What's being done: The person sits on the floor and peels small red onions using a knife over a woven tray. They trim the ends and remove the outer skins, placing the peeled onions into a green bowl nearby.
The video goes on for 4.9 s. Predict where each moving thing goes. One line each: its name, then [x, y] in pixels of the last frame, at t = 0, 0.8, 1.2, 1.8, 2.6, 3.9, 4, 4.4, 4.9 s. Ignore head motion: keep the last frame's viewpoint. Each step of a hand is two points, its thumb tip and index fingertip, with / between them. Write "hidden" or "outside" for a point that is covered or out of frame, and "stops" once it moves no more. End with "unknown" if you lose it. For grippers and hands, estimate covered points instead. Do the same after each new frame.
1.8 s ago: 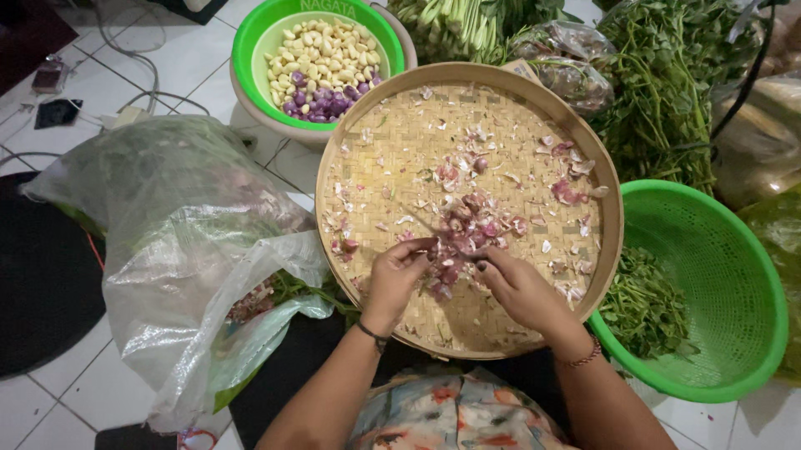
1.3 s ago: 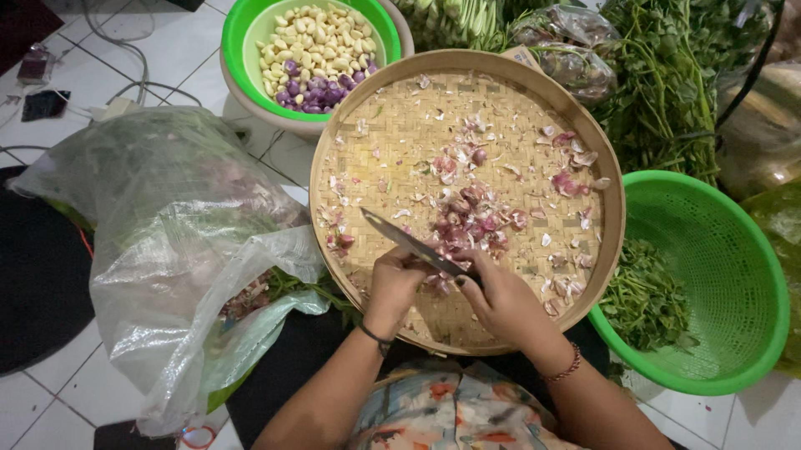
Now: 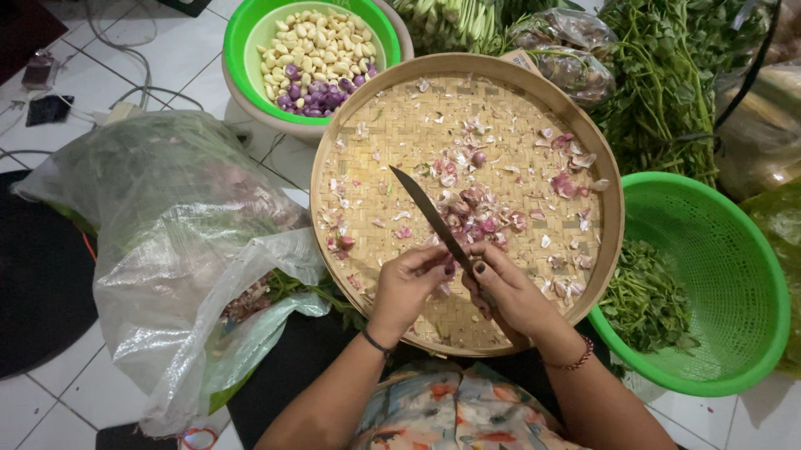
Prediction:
kitchen knife: [448, 239] [437, 240] [445, 236] [443, 234] [426, 251] [437, 242] [434, 247] [444, 242] [434, 246]
right hand: [477, 268]/[461, 257] [466, 272]/[454, 250] [472, 264]/[456, 267] [473, 264]/[458, 266] [467, 280]/[462, 262] [476, 280]/[459, 258] [471, 285]/[457, 259] [475, 276]/[458, 255] [468, 282]/[457, 251]

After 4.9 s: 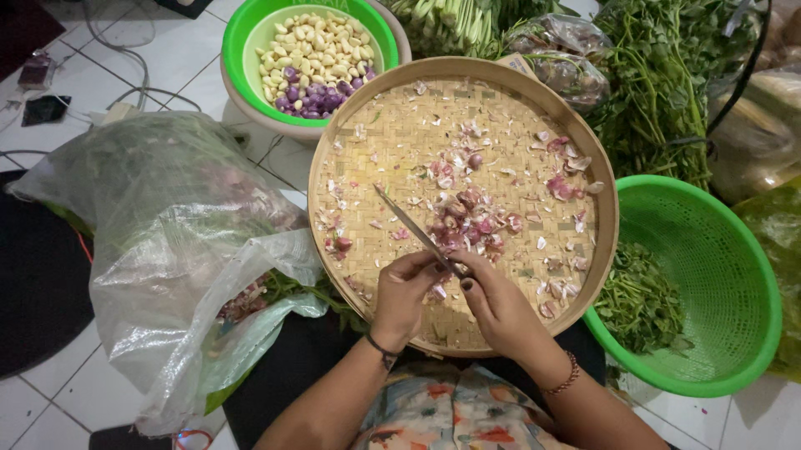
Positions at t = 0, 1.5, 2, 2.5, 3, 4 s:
kitchen knife: [433, 247] [425, 258] [433, 245] [447, 235] [432, 248] [438, 244]

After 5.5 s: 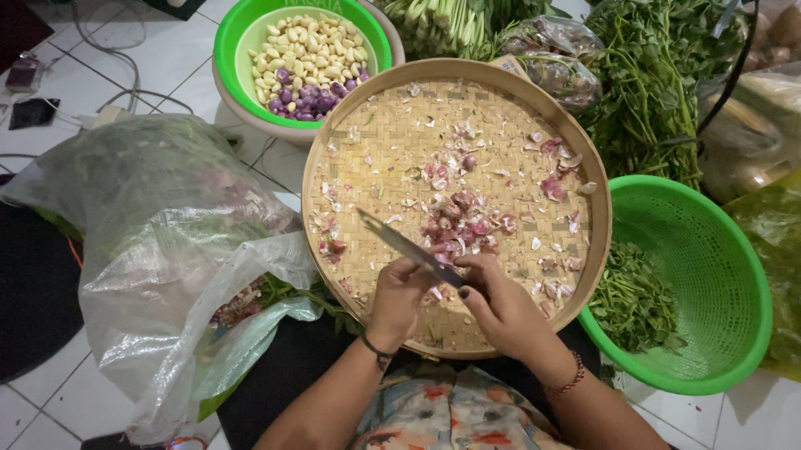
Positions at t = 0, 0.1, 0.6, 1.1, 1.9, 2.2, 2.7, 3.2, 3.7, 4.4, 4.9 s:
kitchen knife: [422, 257] [421, 260] [420, 257] [420, 256] [425, 249] [429, 244] [443, 238] [447, 234] [469, 226] [531, 207] [512, 221]
small red onion: [438, 261] [439, 260] hidden hidden [433, 262] [435, 262] [439, 261] [434, 257] [413, 221] hidden hidden
left hand: [434, 267]/[440, 251] [435, 269]/[440, 252] [434, 266]/[439, 252] [437, 267]/[441, 251] [432, 265]/[436, 252] [432, 264]/[437, 251] [429, 263]/[433, 254] [429, 261]/[428, 250] [413, 221]/[414, 211] [438, 118]/[436, 111] [457, 202]/[462, 190]
right hand: [467, 291]/[461, 260] [463, 294]/[459, 255] [457, 290]/[451, 260] [458, 290]/[452, 253] [463, 286]/[454, 253] [464, 283]/[454, 254] [474, 277]/[456, 255] [476, 273]/[461, 251] [496, 259]/[488, 243] [533, 255]/[530, 248] [524, 270]/[515, 246]

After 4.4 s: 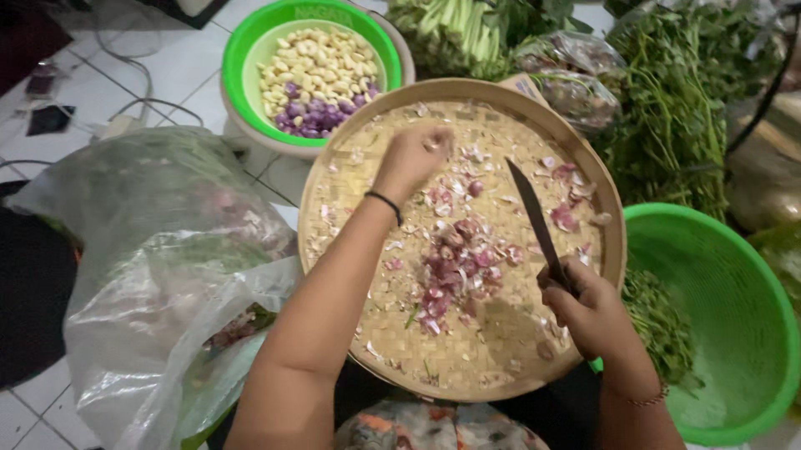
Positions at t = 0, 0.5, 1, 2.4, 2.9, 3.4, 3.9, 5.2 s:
kitchen knife: [544, 240] [524, 255] [477, 271] [403, 282] [410, 285] [412, 290] [417, 273] [442, 283]
small red onion: hidden hidden [450, 255] hidden hidden hidden [432, 295] [433, 286]
left hand: [449, 144]/[447, 136] [467, 229]/[472, 217] [448, 265]/[452, 242] [416, 283]/[423, 268] [430, 298]/[438, 288] [435, 302]/[442, 290] [431, 297]/[441, 284] [428, 301]/[427, 271]
right hand: [546, 291]/[542, 283] [535, 308]/[527, 282] [501, 309]/[489, 275] [432, 315]/[438, 273] [442, 320]/[453, 284] [445, 322]/[456, 291] [456, 310]/[456, 289] [467, 316]/[458, 280]

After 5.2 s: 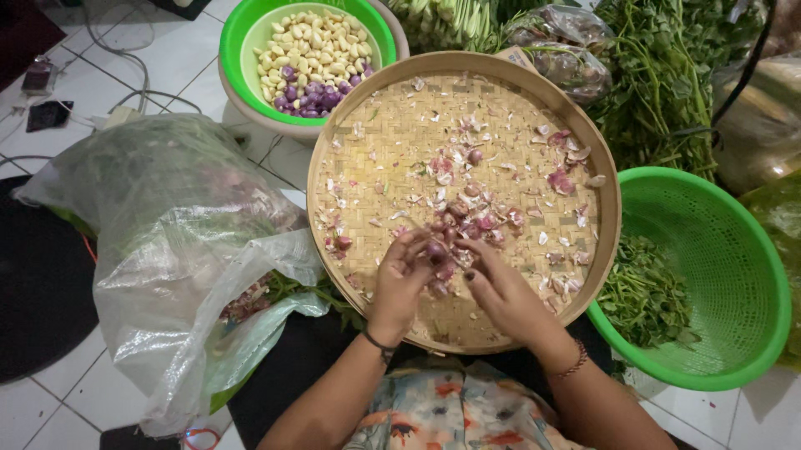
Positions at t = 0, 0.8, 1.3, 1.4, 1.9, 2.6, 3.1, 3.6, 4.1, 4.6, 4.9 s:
kitchen knife: [444, 246] [448, 221] [421, 244] [424, 241] [426, 251] [427, 243] [449, 240] [421, 256] [456, 232] [432, 238] [452, 227]
small red onion: [436, 251] [431, 249] [420, 254] [422, 254] [424, 259] [430, 257] [434, 253] [423, 265] [431, 255] [438, 257] [435, 251]
right hand: [469, 276]/[459, 244] [481, 257]/[472, 231] [455, 278]/[453, 245] [460, 276]/[455, 246] [464, 281]/[459, 247] [465, 279]/[456, 248] [477, 267]/[461, 241] [457, 284]/[450, 250] [484, 263]/[470, 243] [470, 275]/[455, 244] [484, 261]/[468, 235]

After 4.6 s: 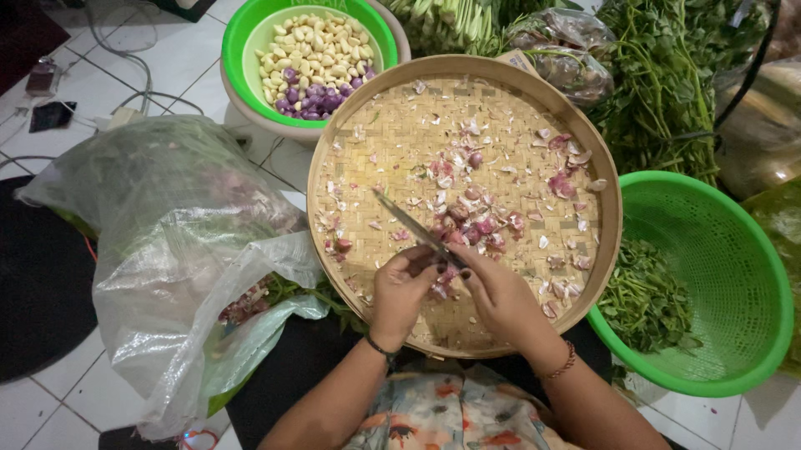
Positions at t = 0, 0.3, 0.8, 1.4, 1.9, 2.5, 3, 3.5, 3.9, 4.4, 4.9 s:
kitchen knife: [432, 241] [452, 230] [430, 258] [430, 250] [434, 242] [429, 240] [431, 239] [449, 227] [457, 225] [427, 264] [450, 235]
small red onion: [438, 260] [434, 254] [428, 264] [432, 257] [437, 253] [433, 253] [435, 253] [442, 257] [442, 265] [423, 268] [442, 265]
right hand: [469, 278]/[454, 247] [484, 264]/[468, 239] [468, 291]/[453, 253] [470, 281]/[460, 243] [470, 280]/[454, 252] [465, 281]/[454, 250] [463, 277]/[448, 250] [478, 265]/[465, 239] [485, 262]/[475, 233] [470, 294]/[457, 257] [484, 273]/[465, 250]

